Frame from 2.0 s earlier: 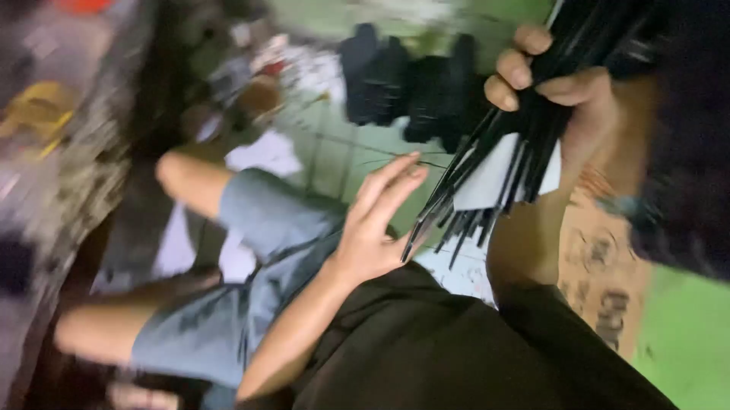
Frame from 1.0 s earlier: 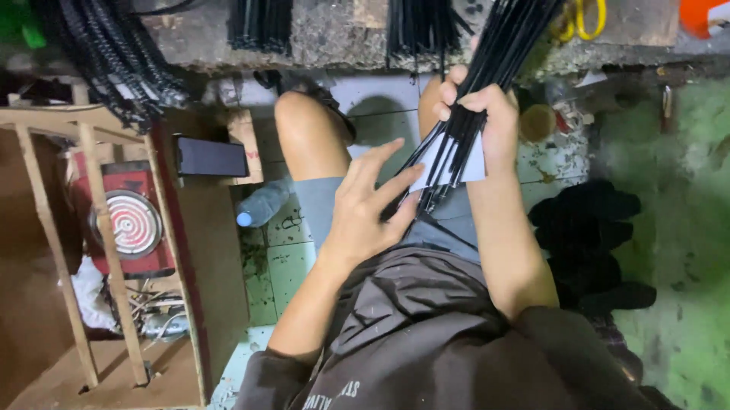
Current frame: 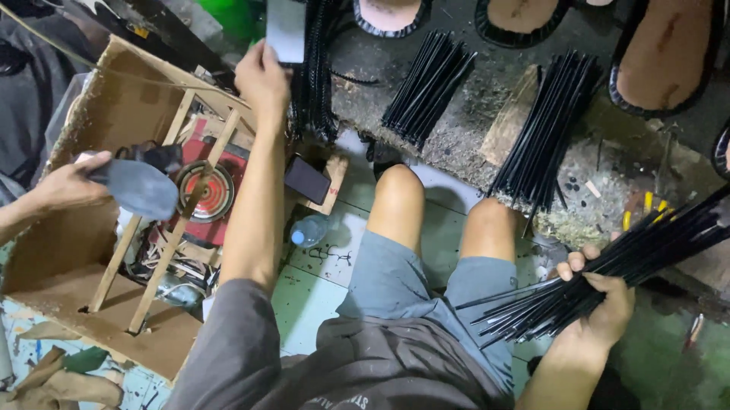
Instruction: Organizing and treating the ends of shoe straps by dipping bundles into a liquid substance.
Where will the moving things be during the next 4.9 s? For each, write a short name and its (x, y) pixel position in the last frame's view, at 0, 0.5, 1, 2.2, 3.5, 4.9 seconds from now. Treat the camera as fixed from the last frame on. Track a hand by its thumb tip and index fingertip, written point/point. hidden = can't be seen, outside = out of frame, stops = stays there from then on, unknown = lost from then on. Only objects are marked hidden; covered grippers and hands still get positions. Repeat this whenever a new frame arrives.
bundle of black straps: (605, 273) (603, 284) (605, 289) (489, 289) (498, 315) (475, 239)
white paper slip: (285, 30) (312, 8) (285, 12) hidden hidden hidden
left hand: (265, 45)/(268, 36) (287, 20)/(290, 20) (267, 7)/(269, 10) (511, 328)/(511, 300) (517, 337)/(513, 329) (510, 239)/(497, 241)
right hand: (592, 278)/(616, 241) (587, 293)/(606, 255) (586, 294)/(610, 253) (470, 322)/(462, 315) (550, 260)/(509, 237) (449, 306)/(457, 286)

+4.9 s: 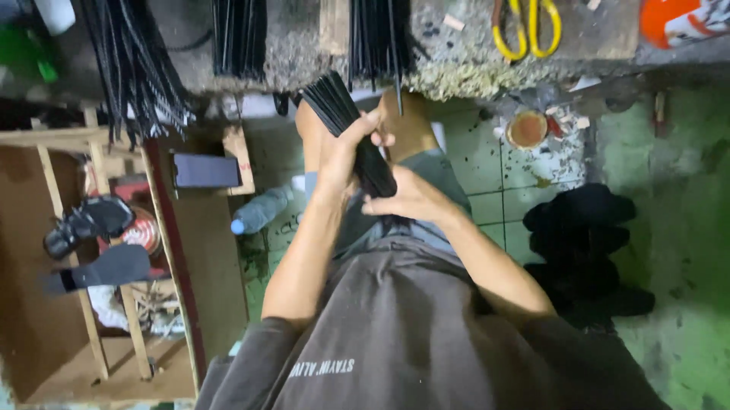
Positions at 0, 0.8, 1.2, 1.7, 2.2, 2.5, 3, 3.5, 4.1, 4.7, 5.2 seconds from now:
bundle of black straps: (354, 134) (309, 141) (317, 170) (308, 152) outside outside (237, 74) (284, 166) (266, 146) (237, 181) (237, 158)
bundle of long black straps: (380, 40) outside outside outside outside outside (404, 2) (415, 169) (437, 106) (412, 105) (359, 128)
black-edged tan sandal sole: outside outside outside outside outside (415, 82) (393, 152) stops
left hand: (381, 116)/(373, 125) (330, 121)/(332, 137) (332, 147)/(324, 154) (320, 126)/(312, 128) outside/(276, 13) outside (291, 53)/(277, 64) (337, 158)/(331, 172) (296, 140)/(294, 147) (291, 187)/(272, 167) (272, 174)/(266, 146)
right hand: (364, 211)/(367, 188) outside outside outside outside outside (364, 38)/(376, 60) (412, 170)/(399, 163) (386, 164)/(393, 163) (368, 151)/(368, 161) (357, 214)/(362, 193)

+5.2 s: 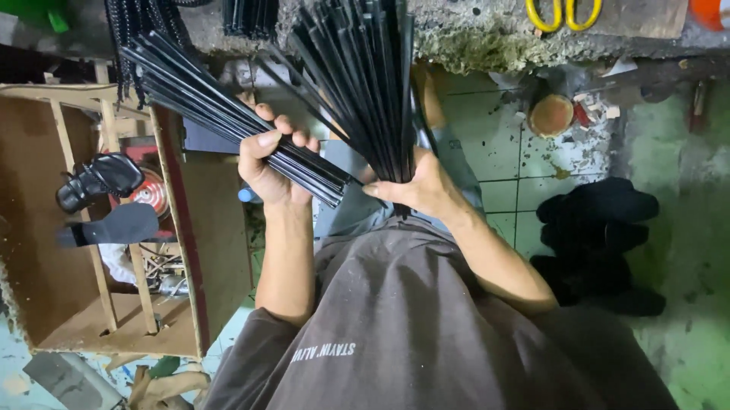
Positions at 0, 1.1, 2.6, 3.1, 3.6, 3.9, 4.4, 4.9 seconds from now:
bundle of black straps: (240, 123) (319, 101) outside outside outside stops
bundle of long black straps: (367, 97) (409, 83) outside outside outside stops
bundle of short black straps: (250, 18) (250, 18) (250, 18) (250, 18) outside outside outside outside
black-edged tan sandal sole: (403, 126) (403, 126) (403, 126) (403, 126) (403, 126) (408, 132) (396, 135) (382, 41)
left hand: (274, 141)/(268, 110) (371, 115)/(365, 127) outside outside outside outside (379, 101)/(357, 58) (307, 196)/(320, 181)
right hand: (360, 189)/(366, 167) (373, 153)/(385, 157) outside outside outside (419, 122)/(451, 92) (399, 148)/(408, 121) (595, 112)/(621, 90)

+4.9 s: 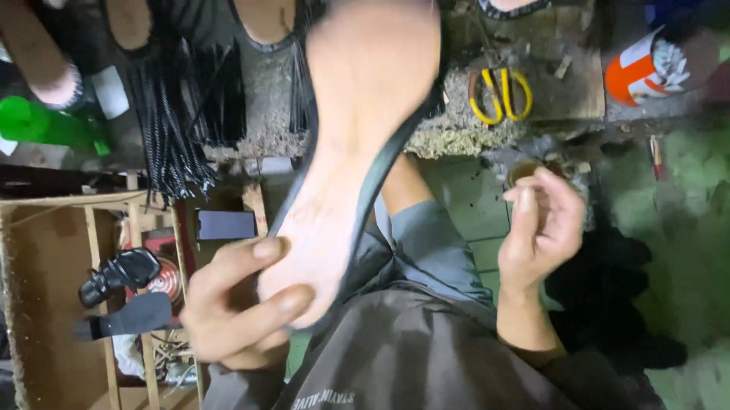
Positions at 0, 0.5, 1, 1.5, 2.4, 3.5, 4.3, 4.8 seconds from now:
black-edged tan sandal sole: (348, 159) outside outside stops
yellow-handled scissors: (498, 89) (498, 89) (498, 89) (498, 89) (498, 89) (486, 72) (563, 55) (563, 55)
round red glue pot: (524, 174) (524, 174) (524, 174) (524, 174) (509, 178) (379, 201) (490, 52) (485, 59)
round translucent pot lid: (524, 172) (524, 172) (524, 172) (524, 172) (512, 176) (383, 196) (504, 37) (493, 44)
left hand: (293, 288)/(301, 276) (353, 13)/outside (442, 208)/(455, 194) (465, 210)/(466, 207) (468, 215)/(470, 207) (397, 235)/(335, 195) (493, 99)/(465, 26) (497, 96)/(462, 30)
right hand: (520, 193)/(533, 177) (445, 228)/(438, 217) (460, 216)/(456, 213) (476, 205)/(473, 208) (504, 192)/(501, 197) (489, 76)/(500, 58) (505, 71)/(529, 37) (510, 10)/(509, 10)

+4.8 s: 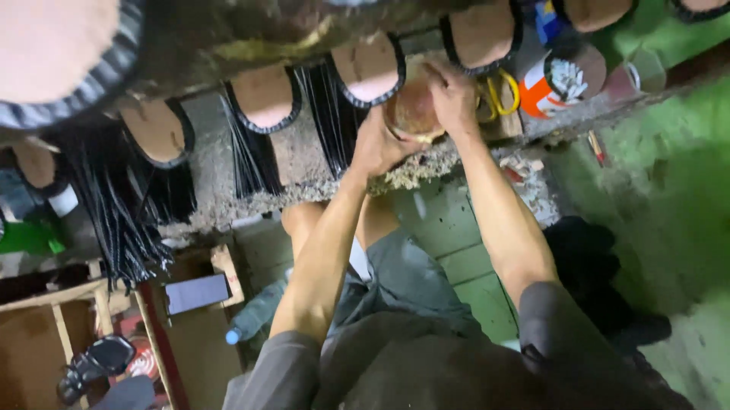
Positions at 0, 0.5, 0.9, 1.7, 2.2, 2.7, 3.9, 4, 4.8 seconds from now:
round red glue pot: (415, 116) (413, 107) (407, 110) (391, 113) (401, 118) stops
round translucent pot lid: (416, 108) (445, 91) (469, 76) (409, 105) stops
small bunch of black straps: hidden hidden hidden hidden hidden (312, 175) (338, 225) (326, 229) (325, 251)
left hand: (431, 148)/(390, 95) (427, 143)/(389, 98) (395, 164)/(382, 141) (307, 260)/(307, 277) (248, 186)/(248, 185) (235, 164)/(238, 164) (214, 198)/(211, 194) (289, 226)/(282, 219) (327, 232)/(328, 225)

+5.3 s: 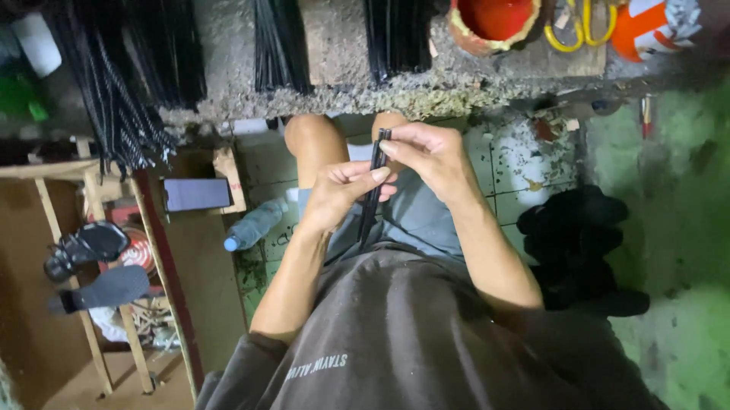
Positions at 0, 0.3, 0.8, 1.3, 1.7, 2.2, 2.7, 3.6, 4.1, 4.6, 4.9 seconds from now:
small bunch of black straps: (374, 188) (378, 193) (377, 195) (380, 199) (379, 203) (381, 195) (362, 190) (367, 203) (359, 214) (354, 161) (353, 160)
left hand: (386, 172)/(388, 166) (389, 175)/(393, 171) (392, 171)/(396, 167) (394, 174)/(397, 173) (395, 174)/(399, 171) (392, 171)/(395, 166) (377, 161)/(382, 160) (387, 179)/(390, 162) (384, 177)/(385, 155) (340, 119)/(333, 105) (325, 118)/(318, 104)
right hand: (386, 144)/(383, 133) (387, 153)/(388, 147) (387, 160)/(390, 159) (389, 154)/(391, 118) (390, 159)/(384, 137) (401, 129)/(420, 72) outside (420, 128)/(389, 134) (418, 125)/(382, 133) (366, 192)/(384, 142) (374, 196)/(386, 136)

